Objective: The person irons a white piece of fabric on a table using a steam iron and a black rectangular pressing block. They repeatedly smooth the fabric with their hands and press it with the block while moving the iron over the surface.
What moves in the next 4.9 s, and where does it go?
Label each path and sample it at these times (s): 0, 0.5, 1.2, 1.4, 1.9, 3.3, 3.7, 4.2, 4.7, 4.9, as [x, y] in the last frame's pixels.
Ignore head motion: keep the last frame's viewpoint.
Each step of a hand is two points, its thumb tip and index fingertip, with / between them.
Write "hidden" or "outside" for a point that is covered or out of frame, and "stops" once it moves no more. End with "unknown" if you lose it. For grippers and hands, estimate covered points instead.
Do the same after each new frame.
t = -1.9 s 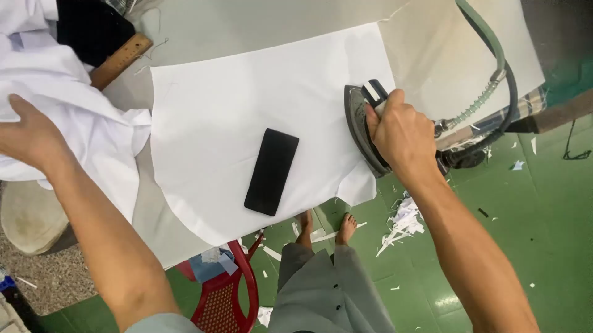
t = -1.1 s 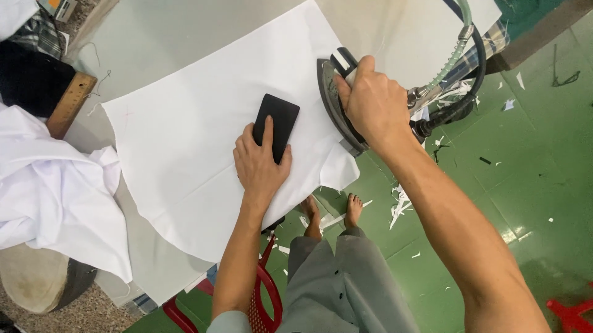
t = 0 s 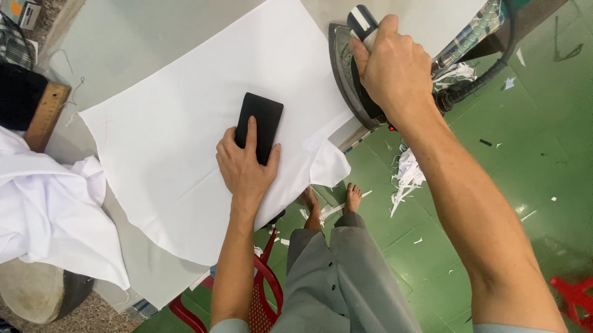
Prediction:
steam iron: [365, 74] [392, 43] outside outside [319, 28] [359, 22] outside outside outside outside
black rectangular pressing block: [257, 131] [321, 113] [383, 91] [367, 87] [157, 169] [201, 151] [284, 41] outside stops
crumpled pile of white fabric: [51, 205] [51, 205] [51, 205] [51, 205] [51, 205] [51, 205] [51, 205] [51, 205] [51, 205] outside
left hand: [275, 144]/[252, 119] [336, 135]/[343, 106] [396, 107]/[409, 79] [375, 109]/[389, 78] [178, 166]/[150, 160] [227, 154]/[199, 136] [306, 48]/[295, 18] [232, 96]/[200, 86] [102, 254]/[49, 283] [89, 246]/[57, 248]
right hand: [353, 39]/[385, 44] outside/[414, 1] outside outside [271, 30]/outside outside outside outside outside [210, 130]/[184, 112]

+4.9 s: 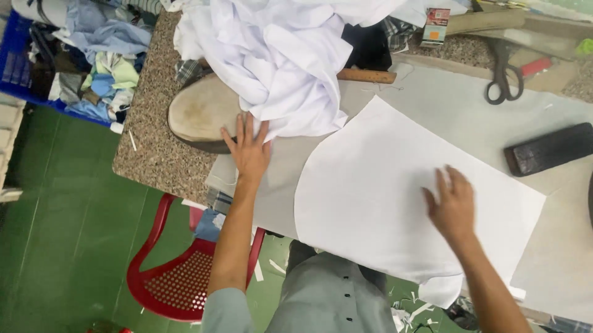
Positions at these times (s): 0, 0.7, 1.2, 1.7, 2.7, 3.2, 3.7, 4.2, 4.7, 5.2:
steam iron: [590, 203] [590, 203] [590, 203] [590, 203] [590, 203] [590, 203] [590, 203] [590, 203] outside outside
flat white fabric piece: [412, 199] [409, 197] [408, 205] [381, 188] [384, 174] [378, 174] [376, 177] [382, 176] [384, 184] [384, 184]
crumpled pile of white fabric: [278, 60] [267, 40] [267, 34] stops
left hand: [269, 135]/[268, 119] [323, 159]/[331, 140] [333, 110]/[334, 89] [348, 133]/[351, 107] [349, 205]/[350, 177] [345, 205]/[340, 175] [425, 261]/[424, 227] [427, 262]/[428, 228] [465, 270]/[437, 240] outside/[505, 319]
right hand: [426, 189]/[438, 171] [423, 202]/[443, 190] [445, 214]/[466, 203] [442, 197]/[461, 185] [351, 234]/[360, 211] [479, 271]/[487, 264] [438, 246]/[452, 245] outside outside outside

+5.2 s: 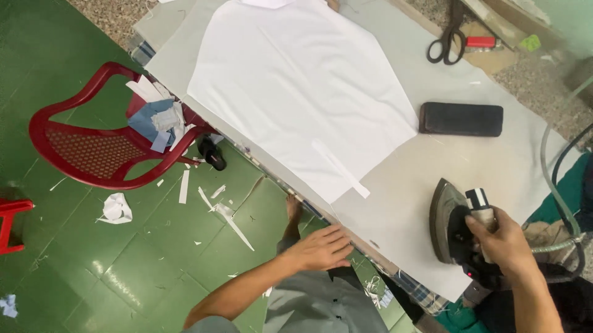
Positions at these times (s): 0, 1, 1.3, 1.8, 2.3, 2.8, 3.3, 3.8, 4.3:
steam iron: [465, 229] [308, 143] [326, 160] [328, 162] [312, 151] [259, 128] [260, 130] [262, 135] [269, 138]
left hand: [352, 264]/[350, 246] [384, 215]/[356, 182] [390, 219]/[378, 204] [388, 228]/[379, 225] [382, 209]/[368, 193] [387, 212]/[362, 183] [385, 211]/[363, 183] [248, 150]/[247, 155] [357, 221]/[357, 235]
right hand: [470, 219]/[472, 219] [283, 131]/[303, 129] [303, 152]/[322, 150] [308, 152]/[324, 144] [290, 143]/[310, 139] [233, 120]/[254, 111] [234, 117]/[253, 113] [234, 123]/[257, 118] [242, 126]/[262, 122]

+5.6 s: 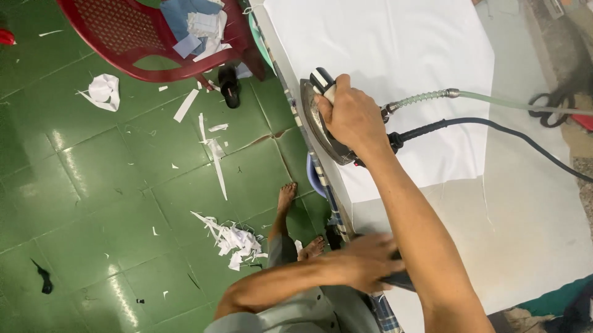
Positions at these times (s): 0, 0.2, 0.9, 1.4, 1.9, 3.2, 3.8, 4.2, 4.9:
steam iron: [335, 120] [337, 118] [345, 124] [367, 172] [373, 196] [357, 172] [373, 210] [372, 215] [383, 237]
black rectangular pressing block: [389, 265] [286, 207] [319, 27] [316, 26] [313, 28] [317, 24] [314, 20] [315, 20] [321, 41]
left hand: [391, 292]/[412, 261] [275, 229]/[291, 199] [328, 42]/[326, 4] [327, 45]/[328, 6] [329, 45]/[327, 7] [326, 44]/[327, 5] [324, 45]/[328, 5] [327, 43]/[329, 3] [325, 68]/[343, 32]
right hand: [318, 96]/[338, 97] [319, 96]/[339, 99] [322, 105]/[345, 112] [346, 157]/[364, 169] [350, 184]/[371, 198] [335, 156]/[356, 167] [352, 194]/[375, 209] [351, 202]/[374, 214] [367, 233]/[384, 232]

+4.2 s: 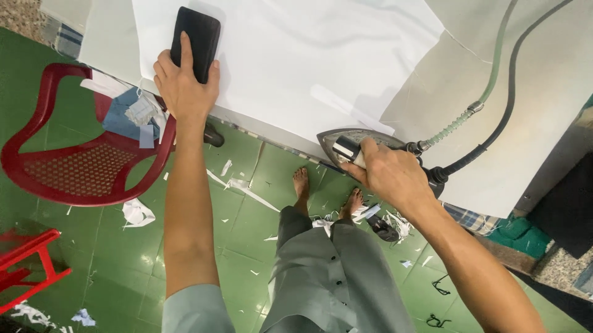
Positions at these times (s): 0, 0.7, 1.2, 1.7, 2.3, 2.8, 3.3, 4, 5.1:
steam iron: [371, 161] [392, 170] [463, 168] [472, 157] [313, 113] [323, 99] [347, 112] [365, 117] [499, 115]
black rectangular pressing block: [194, 46] [215, 57] [357, 155] [294, 77] [252, 37] [251, 37] [249, 37] [250, 43] [360, 112]
left hand: [215, 60]/[183, 33] [233, 79]/[215, 42] [354, 177]/[384, 159] [308, 100]/[319, 70] [263, 56]/[268, 22] [261, 56]/[266, 21] [259, 58]/[267, 23] [259, 64]/[269, 34] [359, 134]/[384, 122]
right hand: [344, 166]/[372, 157] [377, 180]/[392, 166] [460, 172]/[491, 159] [481, 137]/[494, 126] [299, 83]/[324, 95] [321, 64]/[338, 88] [357, 85]/[368, 109] [379, 90]/[388, 112] [562, 83]/[571, 93]

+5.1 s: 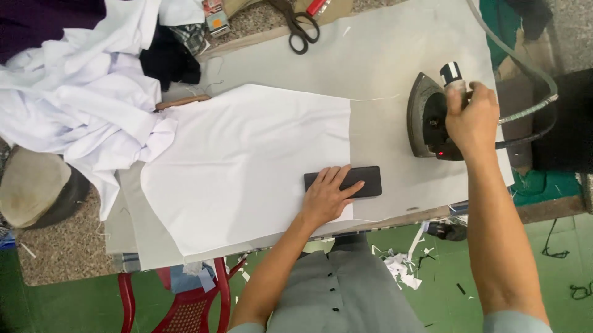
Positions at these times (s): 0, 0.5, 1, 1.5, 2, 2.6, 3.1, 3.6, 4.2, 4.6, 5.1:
steam iron: [439, 120] [442, 118] [442, 118] [442, 118] [442, 118] [442, 118] [447, 117] [291, 174] [180, 172] [181, 179] [183, 188]
black rectangular pressing block: [343, 182] [243, 197] [133, 229] [130, 229] [130, 229] [130, 229] [130, 229] [130, 229] [109, 224] [97, 221] [87, 227]
flat white fabric piece: [250, 166] [250, 166] [253, 169] [281, 153] [283, 151] [285, 145] stops
left hand: [352, 198]/[362, 182] [259, 209]/[253, 189] [153, 217]/[130, 209] [233, 164]/[215, 147] [235, 154]/[216, 140] [313, 222]/[311, 202] [313, 278]/[307, 260] [196, 213]/[179, 204] [145, 201]/[111, 194] [138, 199]/[107, 191] [229, 243]/[227, 245]
right hand: [455, 88]/[470, 85] [360, 180]/[375, 160] [311, 168]/[326, 148] [344, 132]/[366, 108] [354, 198]/[368, 172] [430, 152]/[471, 123] [447, 95]/[453, 90] [272, 170]/[286, 146] [153, 164]/[174, 158] [155, 171]/[176, 166] [156, 183]/[174, 176]

